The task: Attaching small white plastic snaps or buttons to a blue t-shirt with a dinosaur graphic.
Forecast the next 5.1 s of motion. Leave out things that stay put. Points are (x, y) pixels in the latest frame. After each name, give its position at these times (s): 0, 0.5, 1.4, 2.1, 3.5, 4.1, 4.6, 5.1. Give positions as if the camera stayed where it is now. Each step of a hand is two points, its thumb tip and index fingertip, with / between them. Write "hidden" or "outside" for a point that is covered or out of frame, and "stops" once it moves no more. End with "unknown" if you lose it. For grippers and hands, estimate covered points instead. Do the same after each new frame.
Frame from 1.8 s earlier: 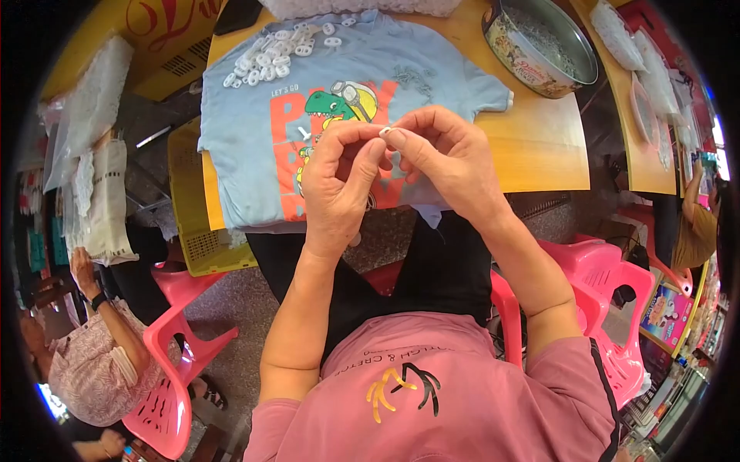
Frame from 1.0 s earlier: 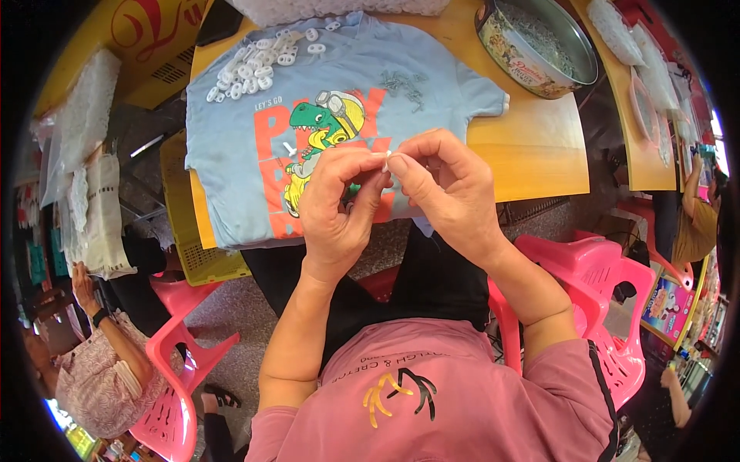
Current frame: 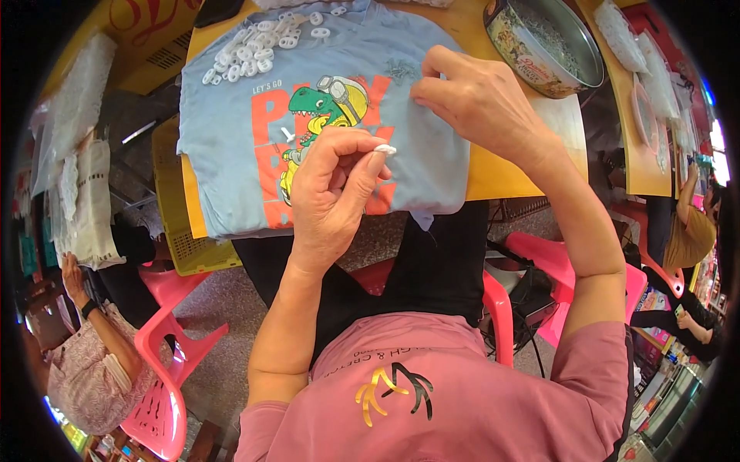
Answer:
small white plastic snap: (385, 149) (384, 146) (367, 133) (371, 134) (370, 135) (372, 141) (364, 129) (367, 130)
tiny metal spring: hidden (412, 76) (385, 117) (377, 129) (379, 135) (378, 132) (378, 130) hidden
left hand: (380, 159)/(379, 147) (378, 156)/(377, 144) (364, 142)/(363, 133) (369, 140)/(367, 137) (370, 143)/(368, 141) (372, 147)/(370, 151) (363, 136)/(363, 137) (366, 138)/(367, 139)
right hand: (432, 97)/(433, 91) (425, 90)/(426, 79) (404, 110)/(387, 119) (389, 120)/(381, 124) (393, 130)/(402, 123) (392, 143)/(399, 140) (392, 121)/(401, 116) (390, 137)/(403, 129)

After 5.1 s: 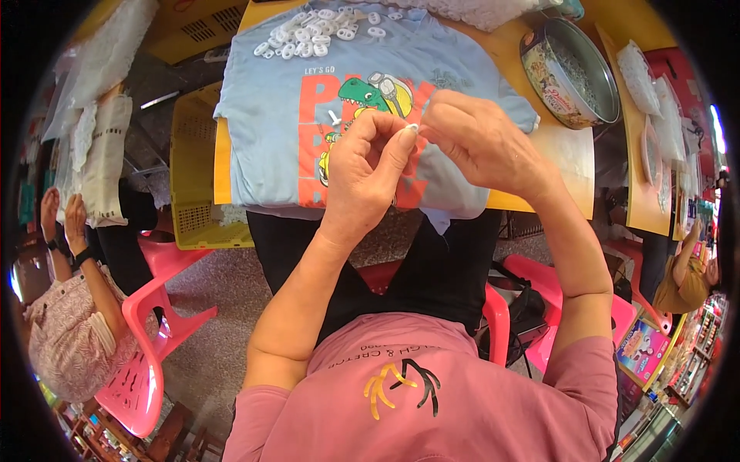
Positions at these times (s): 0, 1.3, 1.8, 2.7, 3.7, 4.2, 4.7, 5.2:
small white plastic snap: (412, 127) (410, 130) (406, 129) (397, 119) (406, 124) (406, 123) (403, 122) (399, 118)
white two-hole plastic snap: hidden (377, 38) (425, 80) (432, 97) (424, 111) (427, 112) (414, 117) (408, 111)
left hand: (411, 133)/(409, 135) (408, 136)/(406, 133) (399, 134)/(403, 127) (394, 126)/(396, 122) (401, 127)/(399, 131) (406, 127)/(400, 132) (405, 125)/(401, 128) (397, 125)/(397, 122)
right hand: (430, 137)/(444, 132) (379, 37)/(387, 27) (442, 76)/(429, 70) (439, 107)/(429, 91) (443, 114)/(430, 102) (442, 120)/(437, 101) (429, 127)/(427, 105) (421, 123)/(421, 106)

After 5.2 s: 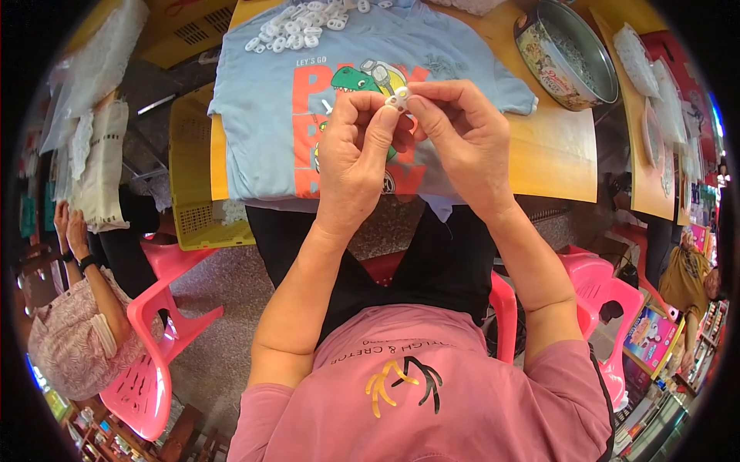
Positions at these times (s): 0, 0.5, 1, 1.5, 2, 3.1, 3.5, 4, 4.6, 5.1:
small white plastic snap: (393, 103) (389, 105) (391, 128) (380, 133) (397, 104) hidden hidden hidden hidden hidden
white two-hole plastic snap: (402, 95) (395, 96) (390, 115) (382, 126) (398, 95) hidden hidden hidden hidden hidden
white oval plastic snap: hidden hidden hidden hidden hidden (339, 26) (387, 47) (403, 99) (402, 100) (408, 104)
left hand: (391, 109)/(392, 107) (387, 113)/(382, 111) (398, 135)/(394, 74) (394, 146)/(401, 99) (394, 125)/(389, 73) (416, 125)/(427, 108) (384, 105)/(383, 85) (396, 114)/(392, 88) (393, 113)/(393, 90) (397, 119)/(396, 101)
right hand: (416, 106)/(415, 90) (411, 104)/(404, 88) (410, 113)/(383, 104) (401, 126)/(379, 117) (413, 90)/(396, 73) (345, 24)/(349, 14) (394, 40)/(385, 41) (420, 93)/(401, 88) (422, 98)/(406, 88) (427, 106)/(412, 94)

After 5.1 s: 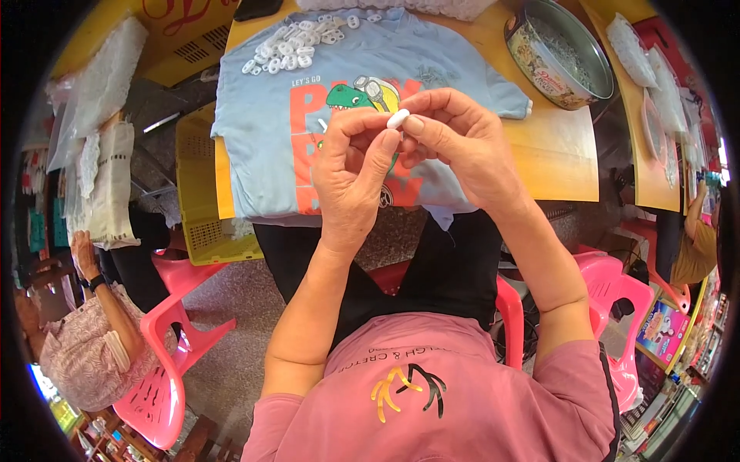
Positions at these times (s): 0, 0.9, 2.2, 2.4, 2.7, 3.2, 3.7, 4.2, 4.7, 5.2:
white oval plastic snap: (398, 119) (392, 58) hidden hidden hidden hidden hidden hidden hidden hidden
small white plastic snap: hidden hidden (367, 72) (390, 110) (396, 122) (398, 126) (399, 131) stops
left hand: (388, 134)/(386, 117) (422, 153)/(415, 149) (387, 134)/(379, 116) (384, 131)/(374, 108) (390, 136)/(386, 117) (396, 137)/(394, 120) (397, 140)/(396, 135) stops
right hand: (416, 119)/(402, 108) (396, 56)/(397, 52) (374, 66)/(377, 74) (400, 96)/(402, 107) (409, 106)/(407, 121) (412, 108)/(408, 123) (415, 135)/(410, 128) (464, 90)/(464, 86) (460, 107)/(468, 101) (462, 103)/(470, 97)

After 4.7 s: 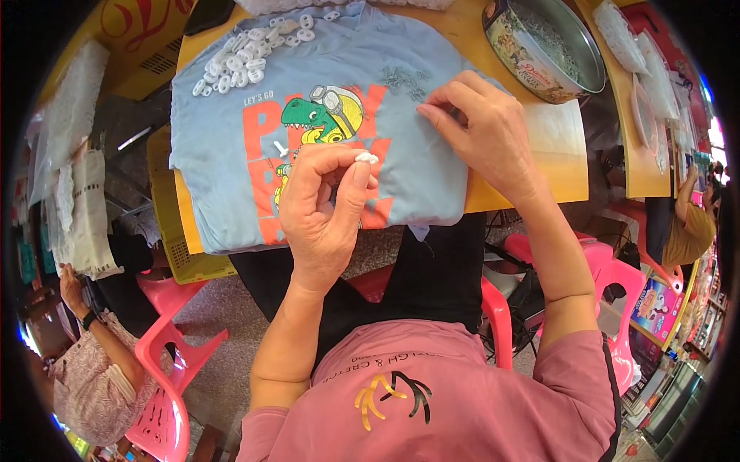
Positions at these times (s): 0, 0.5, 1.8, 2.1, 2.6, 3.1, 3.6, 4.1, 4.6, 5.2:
small white plastic snap: (367, 158) (366, 154) (372, 156) (356, 148) (355, 146) (354, 145) (352, 143) (355, 143) stops
tiny metal spring: hidden hidden hidden hidden (405, 168) (373, 139) (365, 124) (362, 136) (369, 139) (370, 139)
left hand: (364, 169)/(361, 159) (364, 166)/(361, 156) (369, 166)/(370, 155) (354, 158)/(354, 143) (352, 158)/(351, 145) (353, 155)/(354, 143) (349, 152)/(350, 139) (352, 153)/(351, 146) (356, 155)/(353, 149) (360, 152)/(356, 152)
right hand: (435, 110)/(444, 102) (437, 106)/(446, 98) (430, 121)/(432, 117) (424, 111)/(422, 101) (424, 168)/(418, 156) (394, 138)/(390, 126) (389, 124)/(381, 113) (376, 136)/(369, 121) (382, 131)/(372, 129) (381, 136)/(384, 133)

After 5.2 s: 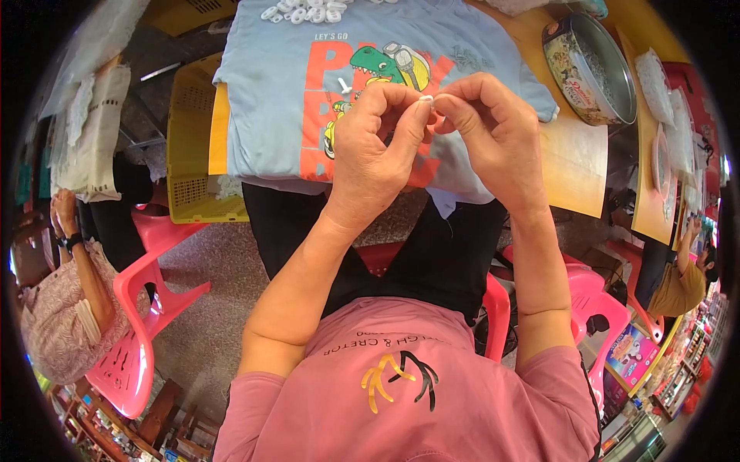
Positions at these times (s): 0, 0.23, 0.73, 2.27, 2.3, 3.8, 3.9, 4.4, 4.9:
small white plastic snap: (425, 98) (421, 94) (423, 95) (425, 103) (424, 103) (425, 95) (428, 101) (423, 101) (412, 90)
left hand: (426, 108)/(421, 107) (424, 104)/(419, 103) (421, 100)/(419, 103) (424, 110)/(418, 111) (425, 111)/(419, 112) (423, 101)/(419, 106) (424, 104)/(421, 109) (421, 107)/(419, 113) (409, 96)/(407, 96)
right hand: (447, 100)/(448, 99) (439, 98)/(440, 98) (460, 101)/(450, 92) (440, 111)/(444, 108) (442, 111)/(445, 107) (450, 105)/(456, 98) (449, 109)/(455, 102) (439, 111)/(442, 105) outside

